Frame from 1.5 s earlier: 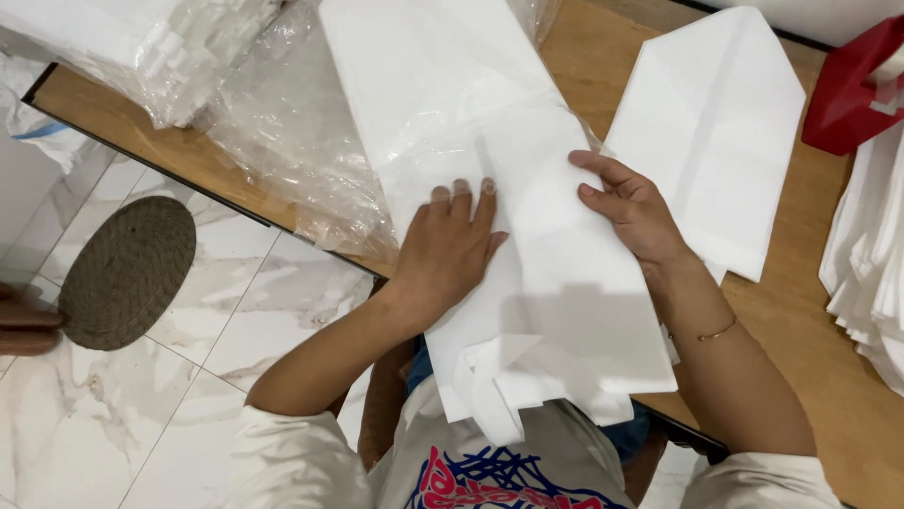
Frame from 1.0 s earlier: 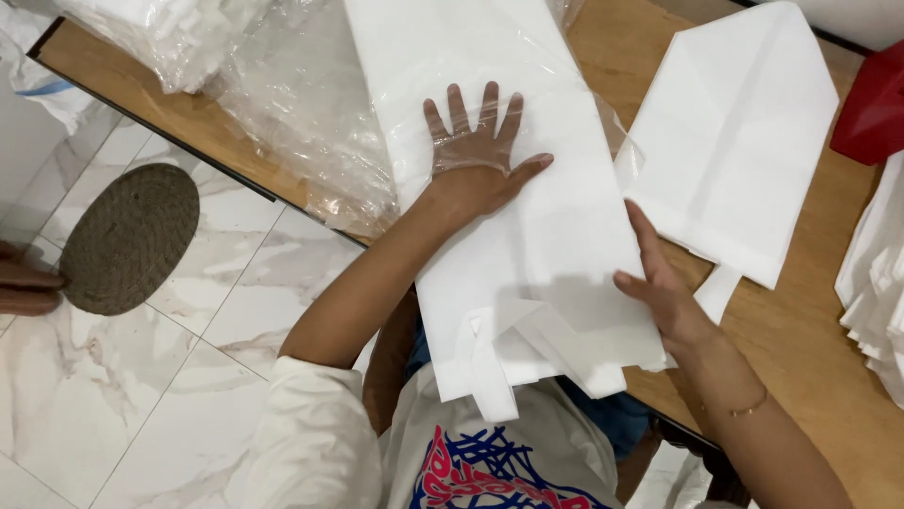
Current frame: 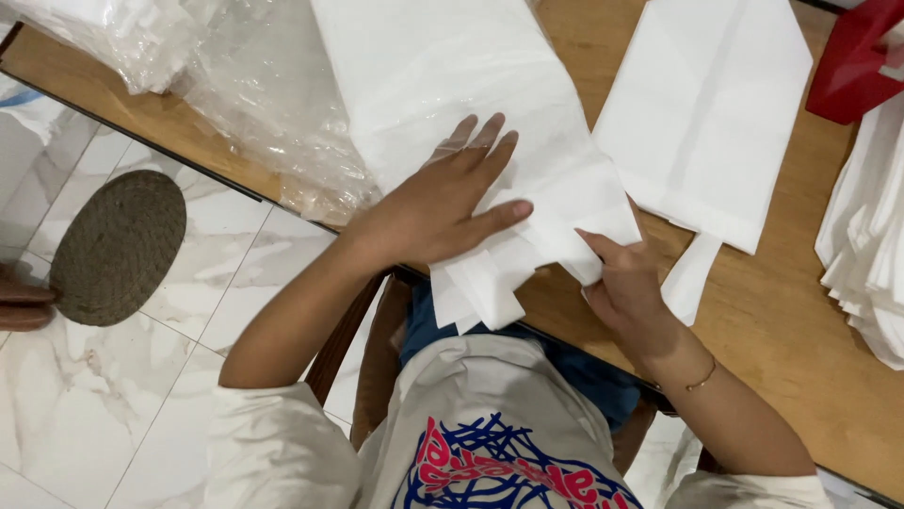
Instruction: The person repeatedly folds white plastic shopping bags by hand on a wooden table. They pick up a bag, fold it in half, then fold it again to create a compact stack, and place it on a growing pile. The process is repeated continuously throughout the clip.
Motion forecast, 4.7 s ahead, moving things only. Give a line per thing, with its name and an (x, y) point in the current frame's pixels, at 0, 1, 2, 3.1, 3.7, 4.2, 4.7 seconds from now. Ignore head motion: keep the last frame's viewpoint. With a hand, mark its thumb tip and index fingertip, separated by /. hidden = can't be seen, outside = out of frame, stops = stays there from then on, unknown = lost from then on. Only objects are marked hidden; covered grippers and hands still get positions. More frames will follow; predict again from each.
bunch of white tote bags: (487, 177) (506, 190) (472, 114) (434, 59) (430, 41) (431, 36) (432, 21)
left hand: (532, 211)/(511, 141) (532, 374)/(546, 284) (546, 213)/(524, 147) (503, 221)/(489, 163) (505, 205)/(492, 141) (505, 209)/(498, 150) (491, 214)/(487, 160)
right hand: (581, 229)/(604, 185) (582, 256)/(593, 267) (528, 189)/(526, 200) (507, 191)/(508, 169) (485, 162)/(479, 120) (499, 163)/(499, 117) (494, 172)/(498, 130)

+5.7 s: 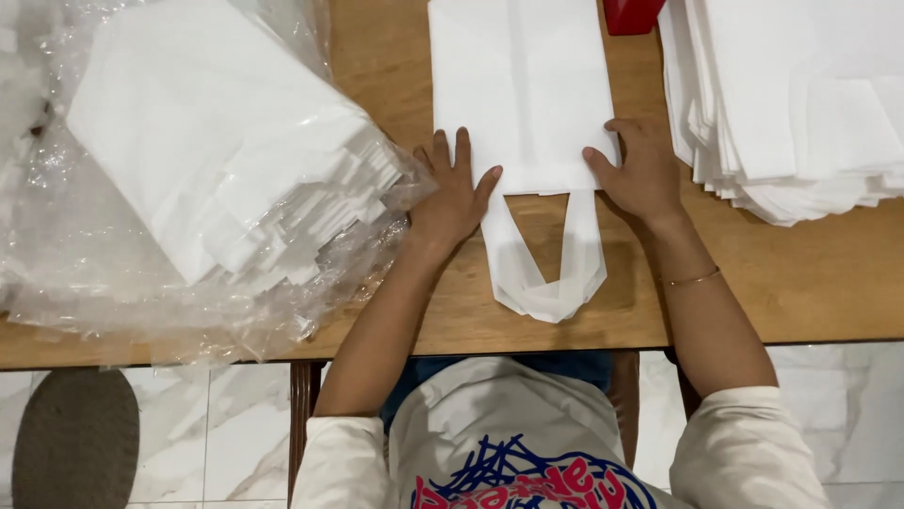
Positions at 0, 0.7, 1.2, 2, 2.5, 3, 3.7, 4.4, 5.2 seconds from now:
bunch of white tote bags: (520, 78) (530, 70) (522, 66) (518, 77) (606, 67) (518, 103) (496, 112) (531, 142) (589, 120)
left hand: (497, 167)/(460, 134) (479, 139)/(453, 107) (486, 142)/(468, 114) (474, 153)/(480, 134) (563, 194)/(580, 180) (536, 214)/(560, 194) (557, 206)/(543, 155) (552, 165)/(532, 147) (544, 97)/(560, 112)
right hand: (587, 145)/(609, 124) (630, 119)/(637, 102) (642, 121)/(647, 100) (635, 149)/(631, 140) (634, 130)/(646, 112) (638, 104)/(604, 103) (581, 188)/(582, 144) (635, 168)/(638, 164) (642, 143)/(655, 114)

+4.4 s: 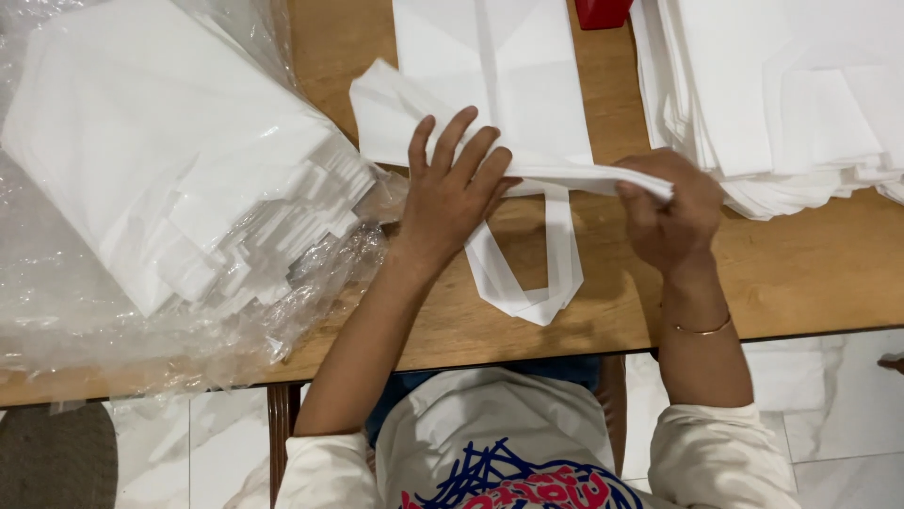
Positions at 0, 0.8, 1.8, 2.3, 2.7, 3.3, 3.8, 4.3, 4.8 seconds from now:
bunch of white tote bags: (501, 153) (557, 131) (469, 277) (367, 320) (319, 295) (316, 317) (364, 300) (376, 295) (385, 305)
clear plastic sleeve of stacked white bags: (186, 170) (186, 170) (178, 188) (168, 198) (152, 206) stops
left hand: (526, 175)/(504, 157) (510, 110)/(528, 125) (176, 295)/(205, 300) (181, 259)/(179, 264) (201, 312)/(214, 293) (309, 330)/(264, 273) (344, 365)/(258, 331) (396, 304)/(325, 211) (329, 246)/(283, 190)
right hand: (610, 177)/(612, 172) (616, 151)/(628, 123) (505, 295)/(515, 268) (393, 328)/(365, 287) (312, 295)/(269, 254) (303, 314)/(276, 245) (403, 227)/(374, 167) (416, 223)/(400, 184) (410, 210)/(392, 198)

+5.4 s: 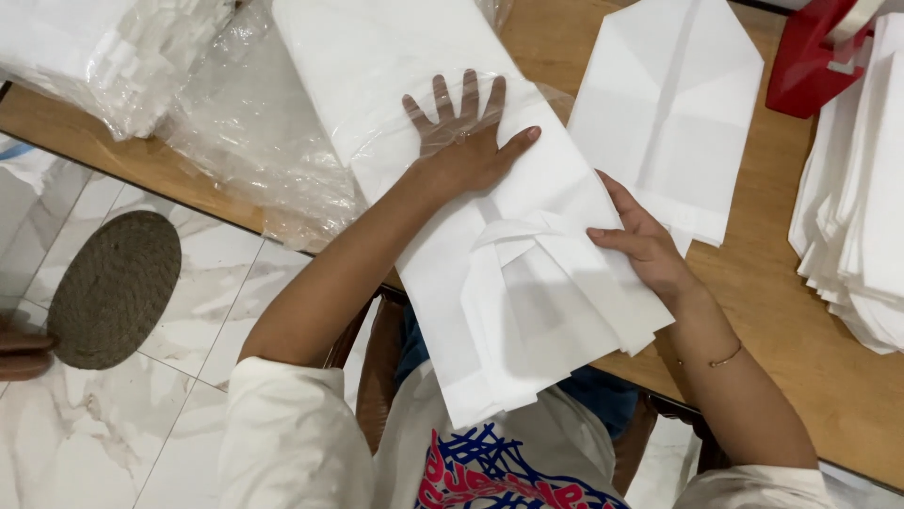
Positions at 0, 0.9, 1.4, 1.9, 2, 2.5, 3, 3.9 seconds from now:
bunch of white tote bags: (508, 243) (504, 256) (506, 251) (493, 246) (491, 239) (484, 223) (472, 190) (486, 175)
left hand: (536, 128)/(497, 77) (531, 155)/(489, 97) (531, 137)/(488, 73) (505, 154)/(468, 99) (512, 147)/(479, 93) (487, 192)/(457, 132) (498, 202)/(469, 136) (502, 322)/(525, 293)
right hand: (589, 230)/(587, 173) (589, 256)/(569, 207) (594, 243)/(583, 193) (579, 239)/(567, 187) (580, 253)/(570, 202) (572, 250)/(567, 196) (561, 234)/(558, 182) (679, 197)/(619, 172)

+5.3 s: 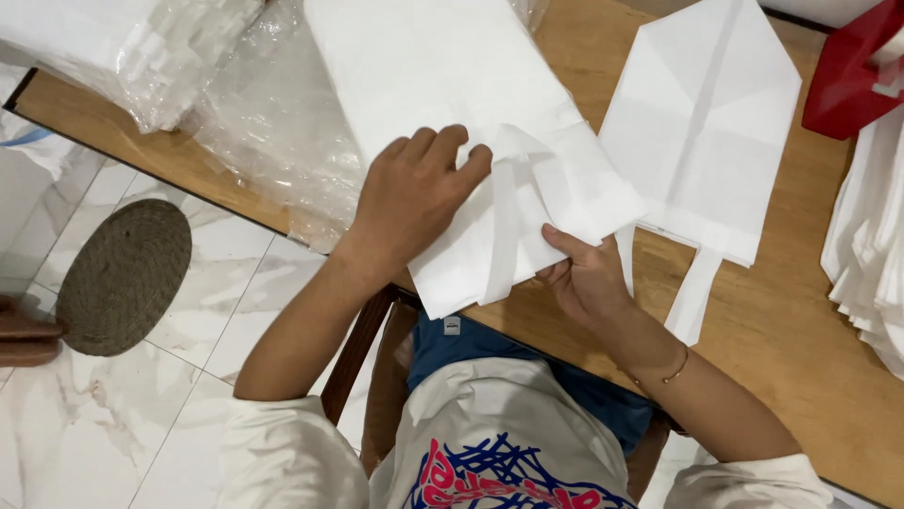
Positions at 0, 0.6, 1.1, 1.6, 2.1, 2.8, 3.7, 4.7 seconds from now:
bunch of white tote bags: (487, 163) (476, 114) (452, 85) (448, 82) (430, 59) (433, 52) stops
clear plastic sleeve of stacked white bags: (445, 99) (446, 93) (441, 90) (439, 88) (437, 80) stops
left hand: (460, 154)/(470, 158) (489, 200)/(486, 198) (486, 210)/(494, 182) (476, 207)/(486, 193) (531, 272)/(537, 269) (503, 230)/(480, 174) (478, 226)/(449, 179) (526, 266)/(541, 236)
right hand: (542, 225)/(550, 205) (531, 187)/(548, 167) (513, 151)/(518, 141) (505, 217)/(500, 206) (473, 160)/(465, 146) (497, 183)/(496, 142) (505, 201)/(504, 177) (579, 243)/(561, 219)

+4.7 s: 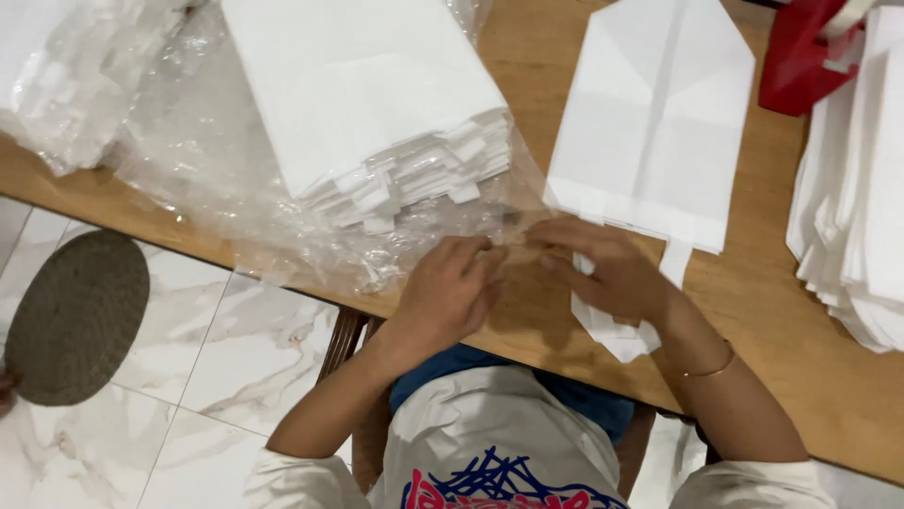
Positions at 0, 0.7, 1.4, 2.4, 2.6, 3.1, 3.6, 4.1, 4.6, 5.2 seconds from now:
bunch of white tote bags: (655, 120) (655, 120) (659, 124) (713, 113) (707, 110) (685, 122) (747, 134) (641, 137) (626, 146) (639, 134)
left hand: (492, 283)/(504, 251) (624, 189)/(599, 142) (623, 152)/(582, 122) (639, 149)/(618, 102) (658, 176)/(616, 101) (619, 164)/(640, 167) (673, 222)/(708, 215) (659, 236)/(685, 222) (660, 245)/(685, 212) (736, 217)/(720, 196)
right hand: (543, 256)/(521, 233) (694, 207)/(722, 186) (719, 195)/(739, 183) (806, 206)/(823, 179) (762, 204)/(818, 182) (780, 211)/(764, 211) (787, 213)/(800, 202) (757, 181)/(736, 180) (754, 196)/(765, 174) (726, 231)/(741, 204)

